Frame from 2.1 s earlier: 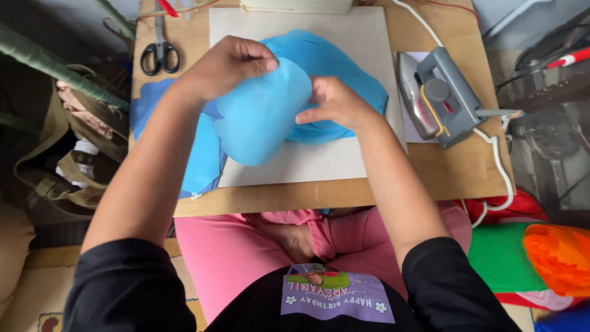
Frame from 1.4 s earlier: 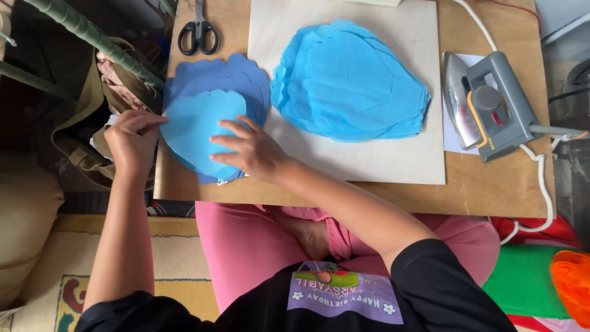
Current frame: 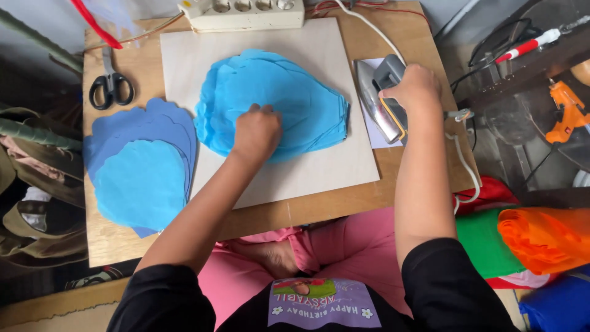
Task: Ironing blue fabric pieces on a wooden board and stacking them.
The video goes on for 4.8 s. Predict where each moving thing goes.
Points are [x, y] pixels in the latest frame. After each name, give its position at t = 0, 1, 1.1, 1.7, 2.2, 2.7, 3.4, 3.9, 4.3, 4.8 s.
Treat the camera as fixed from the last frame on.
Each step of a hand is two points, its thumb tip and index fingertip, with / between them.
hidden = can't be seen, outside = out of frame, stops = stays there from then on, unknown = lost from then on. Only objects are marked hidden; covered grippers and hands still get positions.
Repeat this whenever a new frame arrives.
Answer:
gray electric iron: [387, 100] [389, 100] [388, 101] [395, 92] [281, 100] [273, 96] [279, 91] [270, 113] [313, 149] [380, 91]
light blue fabric petal: [275, 103] [274, 94] [276, 96] [204, 97] stops
left hand: [274, 125]/[273, 125] [268, 125]/[269, 127] [268, 120]/[270, 117] [280, 142]/[274, 131] [197, 91]/[195, 79] [208, 99]/[203, 87] [228, 113]/[214, 96] [187, 108]/[199, 86] [206, 89]/[205, 75] [256, 94]/[264, 71]
right hand: [384, 96]/[404, 87] [382, 98]/[405, 86] [382, 92]/[408, 83] [396, 62]/[416, 73] [264, 82]/[292, 79] [255, 78]/[287, 74] [264, 70]/[299, 74] [255, 106]/[287, 97] [301, 150]/[327, 134] [377, 64]/[395, 75]

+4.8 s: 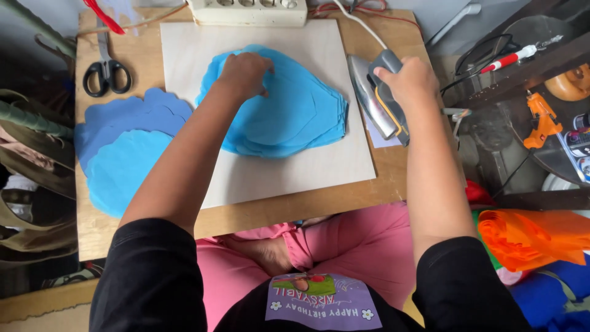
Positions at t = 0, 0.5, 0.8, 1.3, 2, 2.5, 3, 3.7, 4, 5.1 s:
gray electric iron: [383, 97] [392, 107] [393, 102] [394, 105] [393, 105] [399, 86] [305, 100] [297, 110] [293, 118] [332, 113]
light blue fabric petal: [275, 106] [282, 103] [303, 44] [291, 107] [331, 75] [242, 95] stops
left hand: [260, 95]/[268, 72] [266, 79]/[266, 72] [284, 28]/[286, 18] [281, 145]/[282, 139] [306, 102]/[304, 101] [274, 123]/[272, 112] [231, 99]/[231, 92] [209, 106]/[216, 85] [209, 107]/[216, 86] [220, 104]/[221, 87]
right hand: [380, 71]/[397, 83] [395, 91]/[412, 93] [389, 95]/[413, 94] [395, 108]/[411, 95] [389, 102]/[411, 95] [394, 76]/[415, 61] [300, 89]/[321, 78] [280, 99]/[312, 96] [277, 108]/[311, 103] [319, 101]/[344, 99]

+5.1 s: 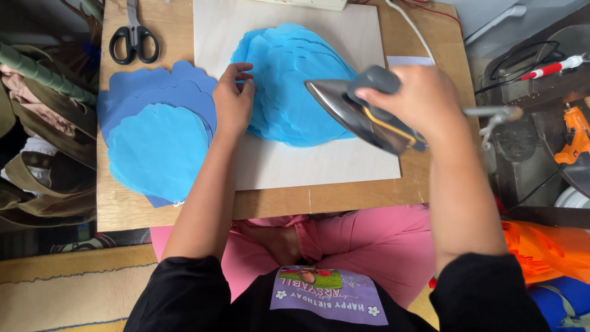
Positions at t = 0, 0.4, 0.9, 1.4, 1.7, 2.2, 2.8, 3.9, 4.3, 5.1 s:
gray electric iron: [371, 111] [341, 98] [343, 95] [328, 78] [358, 94] [351, 77] [355, 83] [328, 123] [338, 138] [430, 92]
left hand: [248, 86]/[251, 68] [286, 109]/[277, 90] [286, 108]/[280, 87] [284, 108]/[276, 88] [286, 108]/[277, 88] [287, 107]/[278, 87] [263, 95]/[267, 77] [252, 95]/[254, 66] [249, 94]/[255, 68] [325, 78]/[327, 61]
right hand: [360, 96]/[385, 96] [331, 79]/[358, 83] [331, 77]/[360, 79] [316, 55]/[346, 59] [348, 65]/[377, 76] [348, 76]/[373, 65] [354, 77]/[365, 58] [317, 111]/[344, 105] [330, 128]/[357, 124] [436, 69]/[453, 75]

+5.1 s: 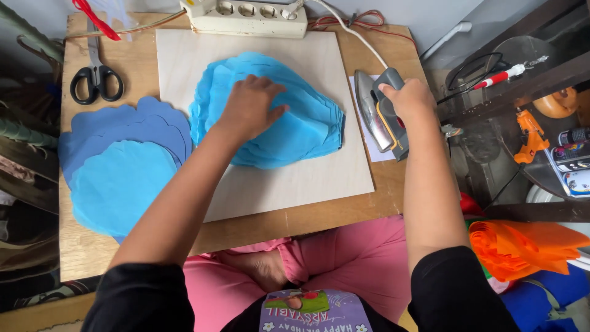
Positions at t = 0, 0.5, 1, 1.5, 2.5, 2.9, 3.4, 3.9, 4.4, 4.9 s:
gray electric iron: [383, 111] [377, 115] [377, 116] [376, 119] [402, 111] [337, 113] [305, 139] [290, 131] [283, 137] [286, 161]
light blue fabric petal: [290, 115] [290, 115] [286, 129] [295, 107] [300, 134] [267, 128] stops
left hand: [280, 108]/[280, 92] [296, 115]/[273, 104] [286, 123]/[280, 108] [290, 87]/[290, 59] [289, 126]/[310, 92] [262, 152]/[255, 113] [253, 153]/[247, 140] [204, 95]/[227, 81] [210, 98]/[240, 94] [225, 106]/[240, 97]
right hand: [383, 90]/[400, 94] [380, 95]/[396, 99] [382, 96]/[396, 99] [383, 96]/[397, 105] [404, 87]/[420, 96] [328, 96]/[347, 96] [293, 126]/[316, 124] [277, 126]/[304, 121] [271, 131]/[300, 126] [276, 159]/[305, 150]

